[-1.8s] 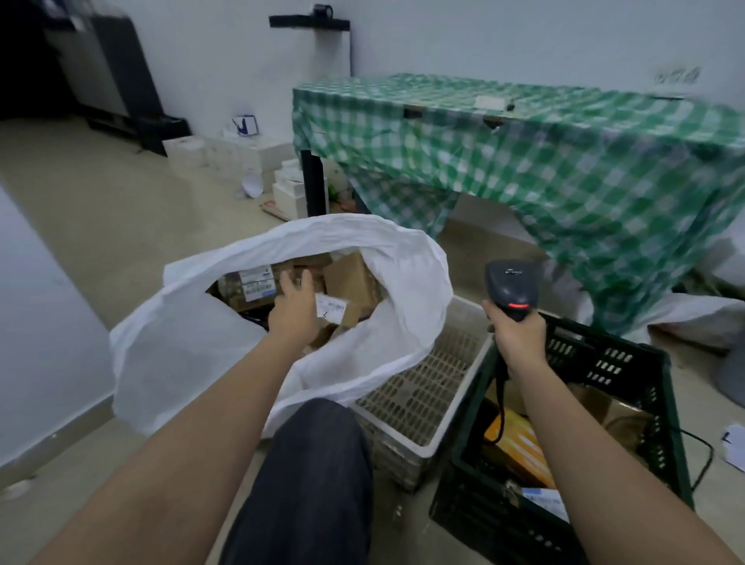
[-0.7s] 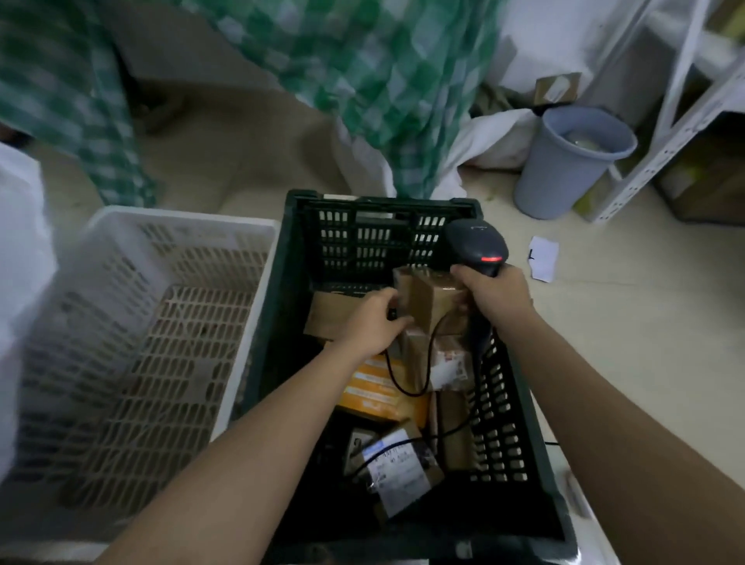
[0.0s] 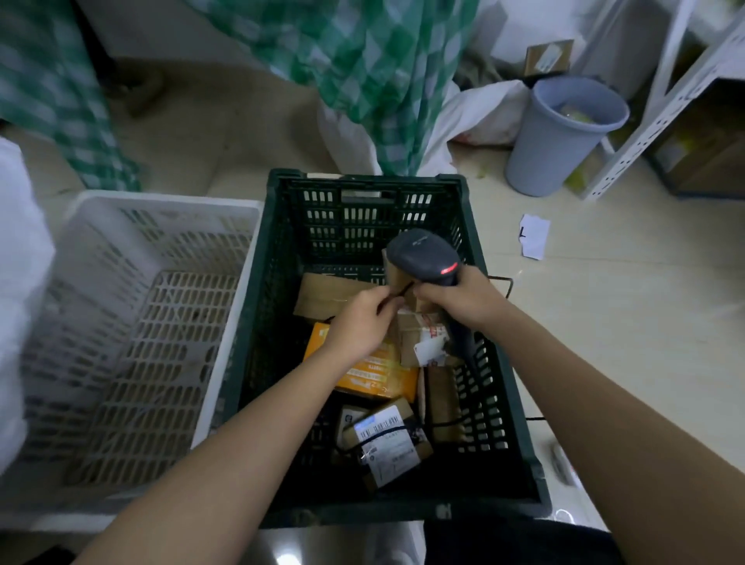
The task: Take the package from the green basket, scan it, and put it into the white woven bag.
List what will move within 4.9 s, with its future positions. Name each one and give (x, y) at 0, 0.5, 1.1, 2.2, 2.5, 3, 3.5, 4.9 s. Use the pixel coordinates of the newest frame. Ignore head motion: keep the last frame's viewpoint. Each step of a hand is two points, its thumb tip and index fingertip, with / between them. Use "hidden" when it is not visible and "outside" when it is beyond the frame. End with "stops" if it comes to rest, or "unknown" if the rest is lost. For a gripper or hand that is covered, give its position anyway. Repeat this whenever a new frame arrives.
black corded barcode scanner: (425, 261) (480, 177) (639, 57) (459, 217) (449, 217) (407, 231) (410, 189) (262, 283)
cardboard box marked 4-2 with white label: (405, 280) (405, 280) (405, 280) (425, 276) (421, 279) (390, 272) (332, 224) (187, 349)
left hand: (399, 297)/(403, 301) (338, 326)/(342, 333) (344, 314)/(346, 320) (414, 275)/(416, 258) (418, 275)/(420, 258) (397, 273)/(374, 264) (321, 240)/(292, 213) (132, 313)/(142, 249)
right hand: (417, 292)/(420, 285) (446, 217)/(456, 224) (549, 132)/(573, 143) (448, 237)/(456, 244) (440, 233)/(445, 237) (398, 254)/(397, 254) (378, 207)/(384, 204) (235, 338)/(237, 311)

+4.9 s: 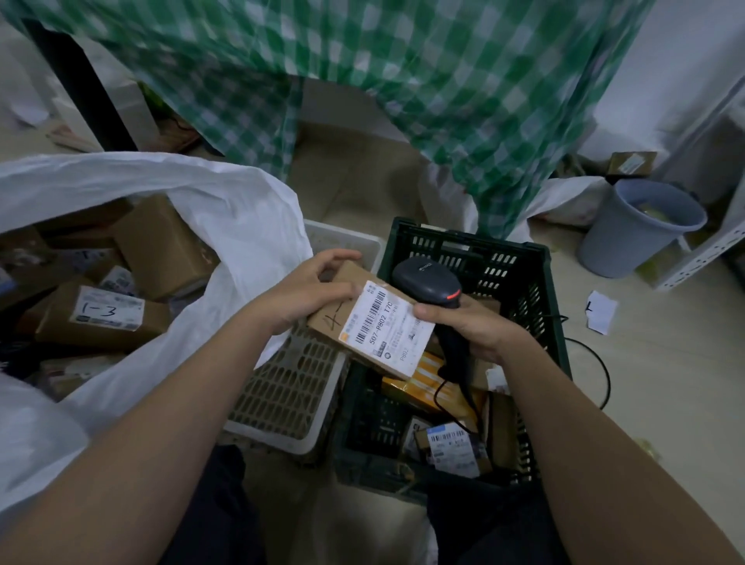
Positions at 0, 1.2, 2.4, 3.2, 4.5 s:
black corded barcode scanner: (431, 288) (413, 291) (413, 279) (301, 246) (391, 266)
white woven bag: (128, 320) (128, 320) (128, 320) (128, 320) (54, 358)
cardboard box marked 4-2 with white label: (370, 320) (338, 223) (334, 224) (120, 283) (139, 300)
left hand: (367, 287)/(366, 254) (333, 246)/(303, 210) (326, 254)/(293, 212) (104, 303)/(108, 252) (253, 277)/(250, 264)
right hand: (413, 316)/(404, 303) (393, 315)/(395, 307) (393, 300)/(406, 312) (281, 274)/(294, 292) (370, 288)/(380, 292)

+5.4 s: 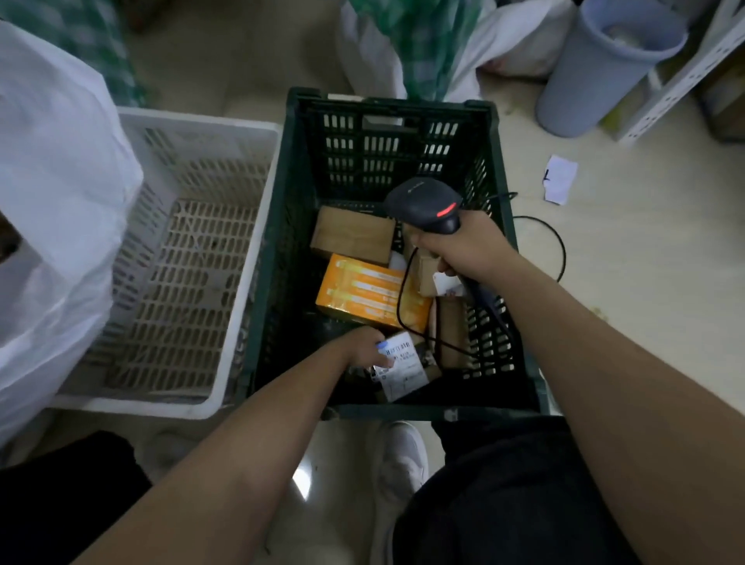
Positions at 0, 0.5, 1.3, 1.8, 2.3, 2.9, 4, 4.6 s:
black corded barcode scanner: (426, 210) (419, 209) (269, 206) (271, 230) (257, 203) (50, 116) (425, 202) (417, 196)
small box with blue-and-white label: (403, 365) (407, 362) (155, 248) (142, 221) (96, 215) hidden hidden hidden
left hand: (391, 364)/(381, 352) (395, 349)/(388, 328) (168, 229)/(160, 198) (143, 208)/(142, 176) (101, 205)/(105, 174) outside (341, 251)/(323, 218) (369, 300)/(345, 247)
right hand: (420, 241)/(430, 246) (411, 239)/(422, 244) (258, 242)/(276, 258) (273, 276)/(293, 298) (251, 246)/(268, 264) (42, 174)/(77, 204) (411, 231)/(422, 242) (410, 220)/(418, 228)

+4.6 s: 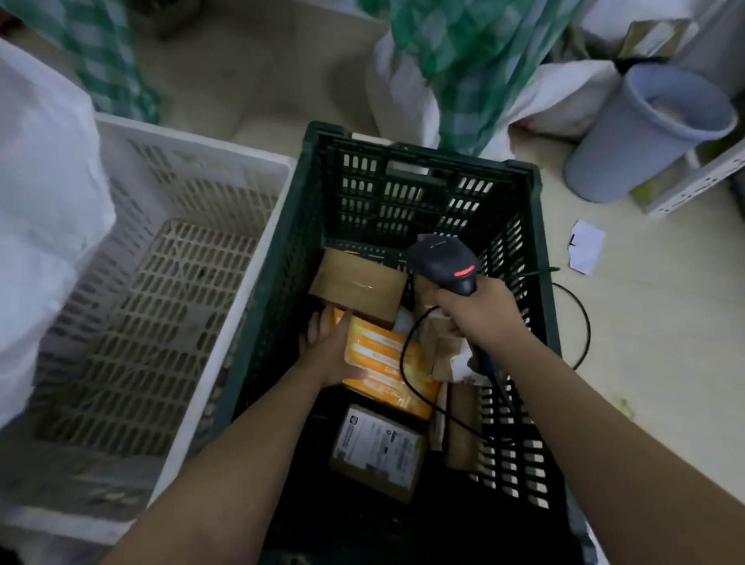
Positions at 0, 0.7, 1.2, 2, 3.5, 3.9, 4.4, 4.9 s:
black corded barcode scanner: (445, 268) (541, 223) (374, 145) (211, 176) (263, 160) (199, 189) (149, 256) (139, 255)
cardboard box with red-and-white tape: (454, 355) (435, 325) (164, 274) outside (26, 226) (32, 283) outside outside
left hand: (369, 372)/(349, 303) (414, 361)/(407, 288) (17, 265)/(41, 216) outside outside/(24, 259) (6, 317)/(38, 270) outside outside
right hand: (434, 295)/(442, 306) (503, 235)/(509, 249) (305, 180)/(331, 198) (151, 225)/(189, 212) (184, 242)/(214, 212) (172, 261)/(175, 229) (127, 323)/(157, 348) (142, 339)/(178, 382)

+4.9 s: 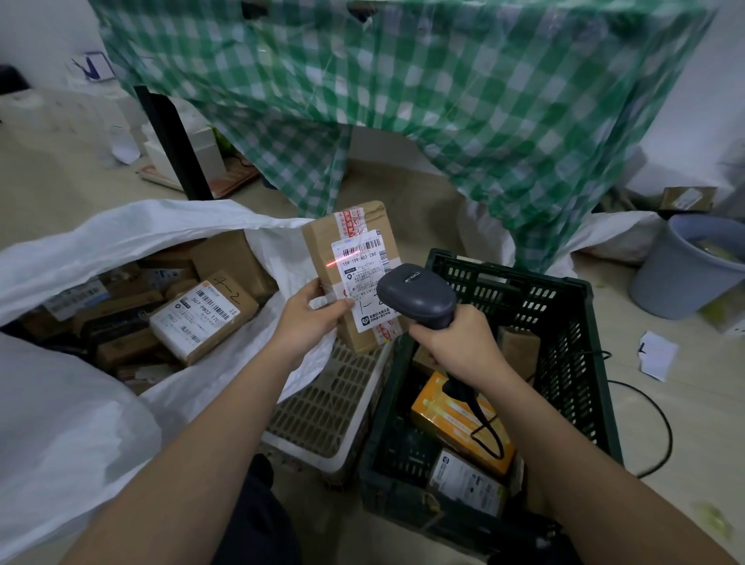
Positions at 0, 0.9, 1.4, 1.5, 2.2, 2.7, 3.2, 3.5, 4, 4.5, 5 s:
black corded barcode scanner: (419, 298) (367, 275) (280, 230) (270, 214) (292, 257) (295, 269) (276, 265) (241, 262) (171, 198) (155, 196) (159, 193)
white woven bag: (145, 355) (145, 355) (173, 365) (194, 353) (175, 361) (144, 383) (148, 374) (169, 362) (142, 361) (126, 356) (134, 355)
cardboard box with red-and-white tape: (359, 276) (217, 279) (153, 253) (120, 233) (124, 262) (125, 265) (124, 264) (143, 267) (106, 278) stops
left hand: (350, 297)/(345, 280) (181, 316)/(150, 251) (94, 306)/(104, 248) (76, 290)/(79, 233) (108, 296)/(127, 256) (120, 303)/(128, 259) (136, 286)/(137, 262) (98, 266)/(103, 241) outside outside outside
right hand: (411, 327)/(423, 342) (349, 306)/(363, 313) (278, 261)/(287, 265) (264, 241)/(280, 250) (282, 276)/(294, 272) (289, 294)/(291, 291) (260, 293)/(269, 286) (239, 296)/(243, 289) (173, 242)/(177, 223) (139, 240)/(164, 212) (132, 239)/(172, 203)

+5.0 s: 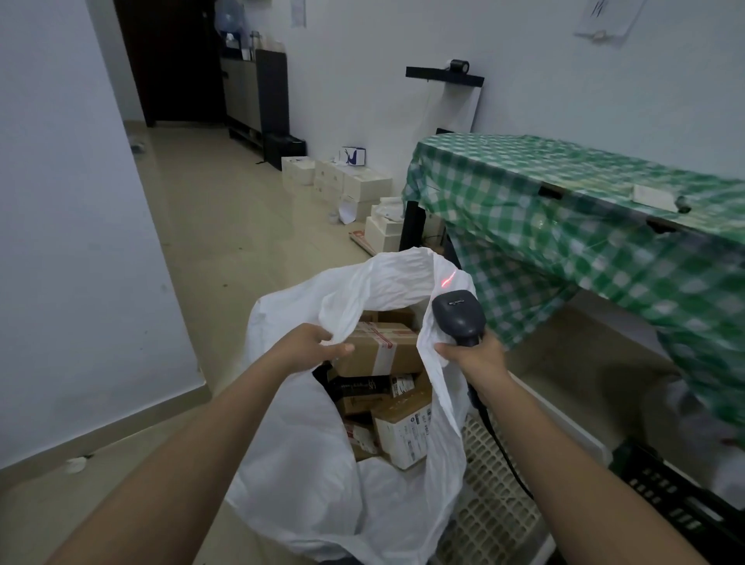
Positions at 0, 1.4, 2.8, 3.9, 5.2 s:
black corded barcode scanner: (460, 319) (504, 252) outside outside outside
white woven bag: (355, 408) (335, 352) (360, 341) stops
left hand: (353, 342)/(332, 346) (233, 177)/(236, 180) outside outside/(650, 549) outside/(618, 560)
right hand: (434, 347)/(458, 324) (482, 285)/(499, 262) outside outside outside

